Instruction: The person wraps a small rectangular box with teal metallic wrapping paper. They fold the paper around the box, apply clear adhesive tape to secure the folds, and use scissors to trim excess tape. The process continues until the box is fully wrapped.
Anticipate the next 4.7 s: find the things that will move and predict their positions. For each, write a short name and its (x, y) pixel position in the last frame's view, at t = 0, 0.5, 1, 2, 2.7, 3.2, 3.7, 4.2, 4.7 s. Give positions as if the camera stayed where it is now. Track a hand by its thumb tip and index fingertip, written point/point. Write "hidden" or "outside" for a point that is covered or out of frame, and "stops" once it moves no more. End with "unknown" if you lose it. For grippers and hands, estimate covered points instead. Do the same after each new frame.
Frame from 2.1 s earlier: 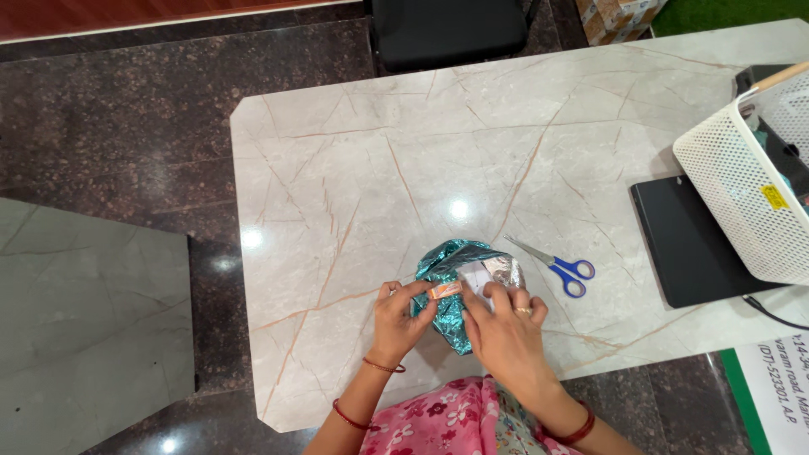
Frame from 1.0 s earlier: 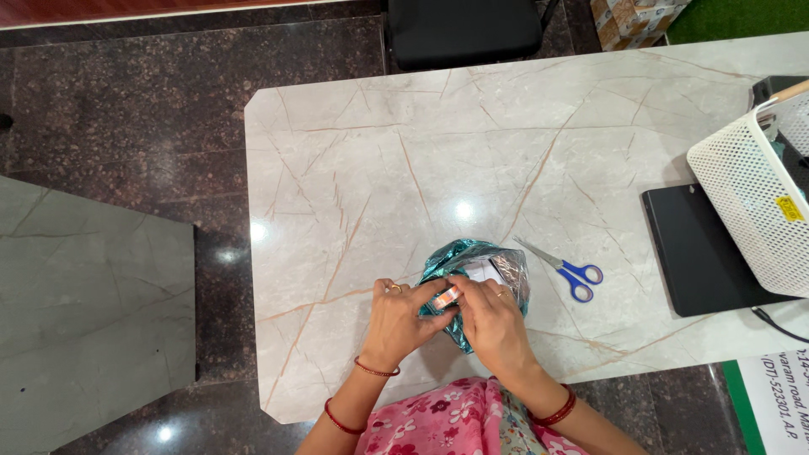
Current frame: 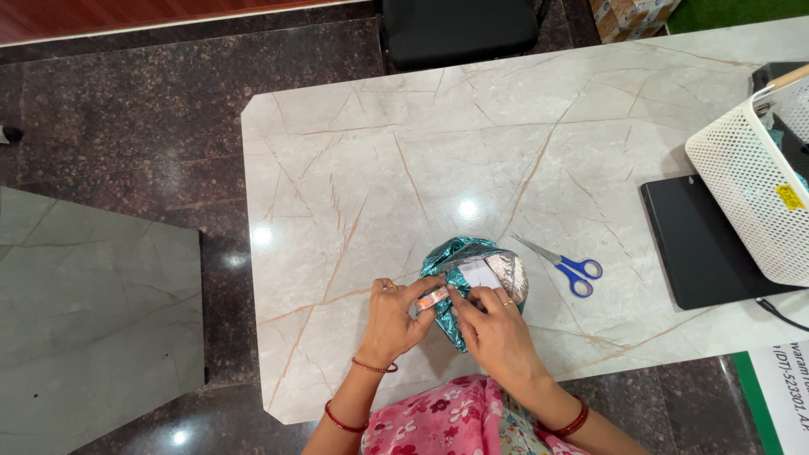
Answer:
small roll of clear tape: (432, 298) (433, 297) (431, 299) (421, 306) (417, 313) (415, 317) (411, 313) stops
left hand: (431, 307)/(442, 282) (430, 308)/(445, 283) (428, 306)/(429, 281) (415, 318)/(425, 292) (412, 318)/(431, 296) (414, 326)/(425, 296) (422, 319)/(413, 306) stops
right hand: (457, 316)/(449, 288) (463, 332)/(446, 310) (450, 332)/(443, 305) (450, 334)/(441, 305) (451, 334)/(444, 303) (437, 341)/(453, 293) (427, 348)/(433, 299) (429, 345)/(431, 301) (431, 337)/(429, 297)

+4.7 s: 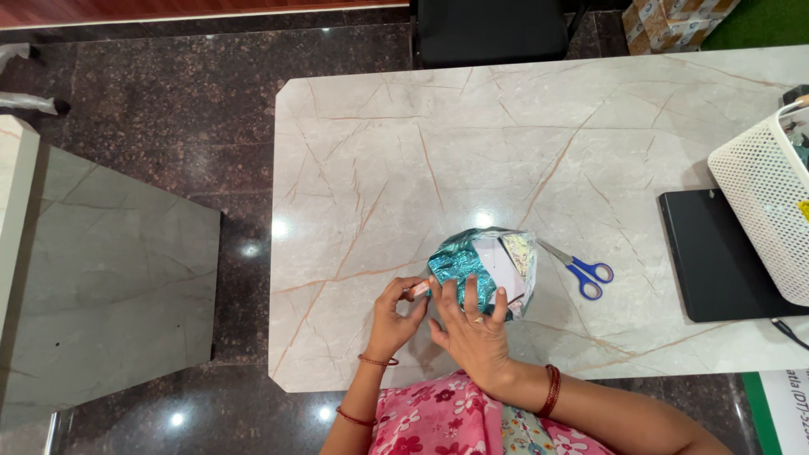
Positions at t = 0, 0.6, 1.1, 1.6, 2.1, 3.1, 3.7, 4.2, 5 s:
small roll of clear tape: (418, 289) (420, 282) (418, 278) (421, 282) (421, 283) (415, 285) (395, 251) (391, 258) (437, 283)
blue-handled scissors: (573, 263) (573, 263) (569, 265) (566, 386) (475, 346) (462, 328) (469, 364) (555, 341) (552, 315)
left hand: (425, 300)/(421, 281) (429, 289)/(420, 274) (430, 281)/(424, 271) (413, 276)/(425, 274) (420, 279)/(427, 272) (429, 287)/(428, 278) (422, 281)/(406, 238) (410, 271)/(389, 236) (450, 314)/(477, 287)
right hand: (434, 317)/(436, 276) (603, 294)/(610, 277) (581, 290)/(592, 279) (555, 410)/(557, 382) (486, 378)/(499, 386) (468, 358)/(482, 364) (489, 395)/(503, 384) (585, 362)/(583, 341) (566, 320)/(572, 311)

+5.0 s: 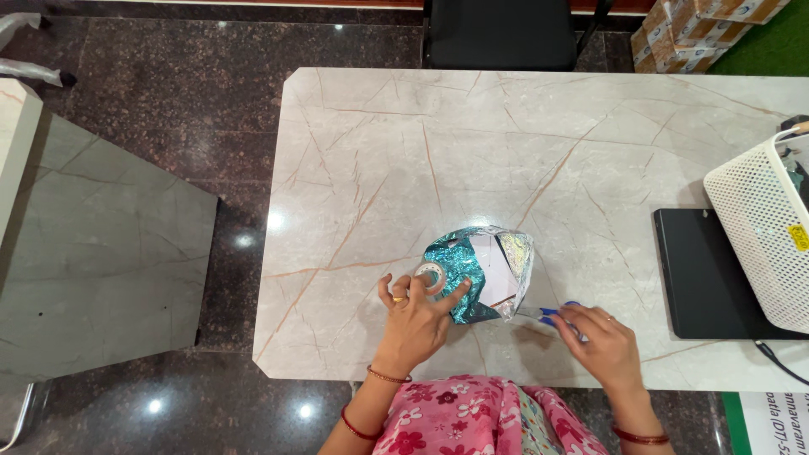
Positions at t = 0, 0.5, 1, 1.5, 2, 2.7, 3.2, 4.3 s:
small roll of clear tape: (430, 278) (428, 275) (426, 275) (415, 269) (416, 261) (409, 254) (400, 253) (402, 261)
left hand: (441, 309)/(469, 283) (470, 334)/(465, 287) (475, 316)/(465, 292) (449, 312)/(446, 299) (455, 295)/(444, 282) (448, 282)/(440, 278) (444, 277)/(431, 262) (449, 294)/(441, 270)
right hand: (555, 323)/(561, 314) (483, 330)/(466, 284) (476, 303)/(474, 289) (460, 301)/(462, 288) (456, 283)/(472, 272) (455, 325)/(459, 296) (442, 327)/(455, 278) (461, 284)/(453, 255)

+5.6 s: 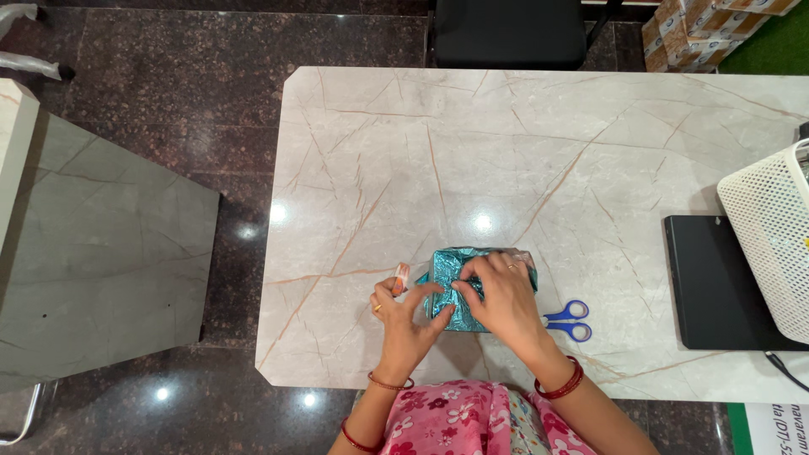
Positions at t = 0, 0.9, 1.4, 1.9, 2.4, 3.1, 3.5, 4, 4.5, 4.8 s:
small roll of clear tape: (401, 277) (428, 286) (430, 289) (433, 288) (428, 284) (513, 299) (496, 393) (455, 371) (450, 363) (449, 368)
left hand: (452, 310)/(441, 290) (455, 314)/(451, 287) (455, 314)/(453, 286) (453, 310)/(448, 281) (455, 309)/(445, 274) (452, 314)/(451, 309) (459, 310)/(444, 299) (451, 304)/(453, 302) (460, 305)/(452, 290) (452, 298)/(451, 297)
right hand: (457, 284)/(467, 276) (451, 280)/(438, 266) (454, 280)/(452, 275) (463, 287)/(462, 282) (456, 294)/(463, 285) (518, 312)/(528, 311) (505, 383)/(507, 377) (465, 361)/(467, 356) (466, 353)/(468, 347) (468, 355)/(469, 349)

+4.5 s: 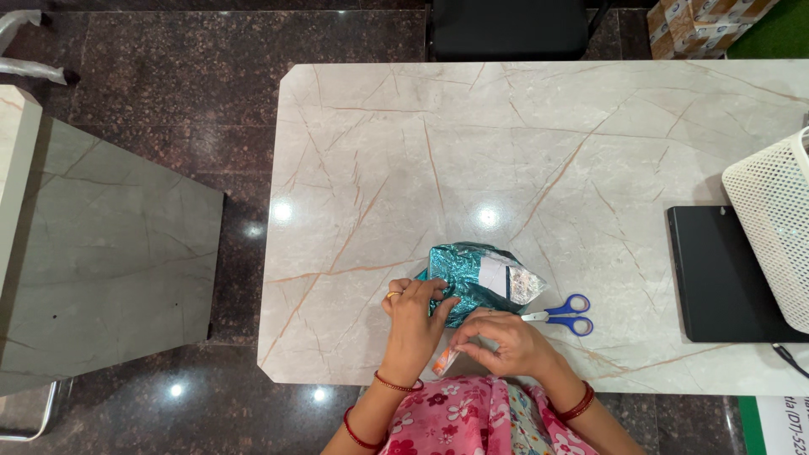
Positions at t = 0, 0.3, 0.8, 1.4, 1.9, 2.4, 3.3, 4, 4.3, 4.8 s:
small roll of clear tape: (445, 360) (444, 364) (445, 361) (461, 328) (457, 303) (457, 297) (449, 292) (442, 289) (453, 280) (457, 304)
left hand: (454, 301)/(446, 287) (447, 295)/(445, 294) (447, 290)/(444, 287) (449, 288)/(431, 288) (448, 286)/(429, 288) (447, 288)/(431, 289) (439, 294)/(442, 265) (437, 289)/(448, 266) stops
right hand: (461, 350)/(463, 343) (463, 351)/(464, 346) (459, 350)/(461, 344) (459, 307)/(462, 299) (456, 284)/(458, 277) (457, 273)/(457, 264) (452, 266)/(471, 256) (440, 311)/(444, 293) (447, 298)/(452, 300) (457, 309)/(456, 320)

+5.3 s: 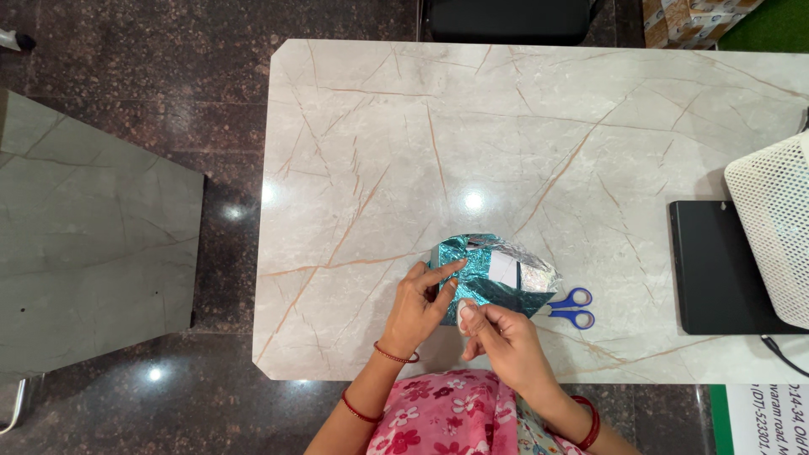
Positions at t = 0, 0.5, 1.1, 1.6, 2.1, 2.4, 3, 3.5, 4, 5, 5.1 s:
small roll of clear tape: (466, 315) (465, 328) (463, 327) (492, 301) (491, 304) (486, 311) (466, 316) (451, 314) (466, 310) (465, 300) (466, 300)
left hand: (453, 283)/(462, 260) (453, 282)/(461, 259) (446, 280)/(462, 257) (445, 291)/(448, 276) (463, 303)/(451, 281) (454, 289)/(450, 282) (450, 294)/(452, 281) (447, 297)/(453, 283) (446, 293)/(452, 276) (453, 300)/(453, 281) (455, 305)/(454, 281)
right hand: (472, 312)/(464, 331) (463, 312)/(465, 343) (462, 297)/(468, 342) (506, 284)/(508, 313) (503, 285)/(504, 314) (498, 292)/(497, 322) (478, 327)/(461, 320) (475, 294)/(482, 274) (468, 289)/(476, 279) (471, 282)/(472, 275) (470, 280)/(473, 274)

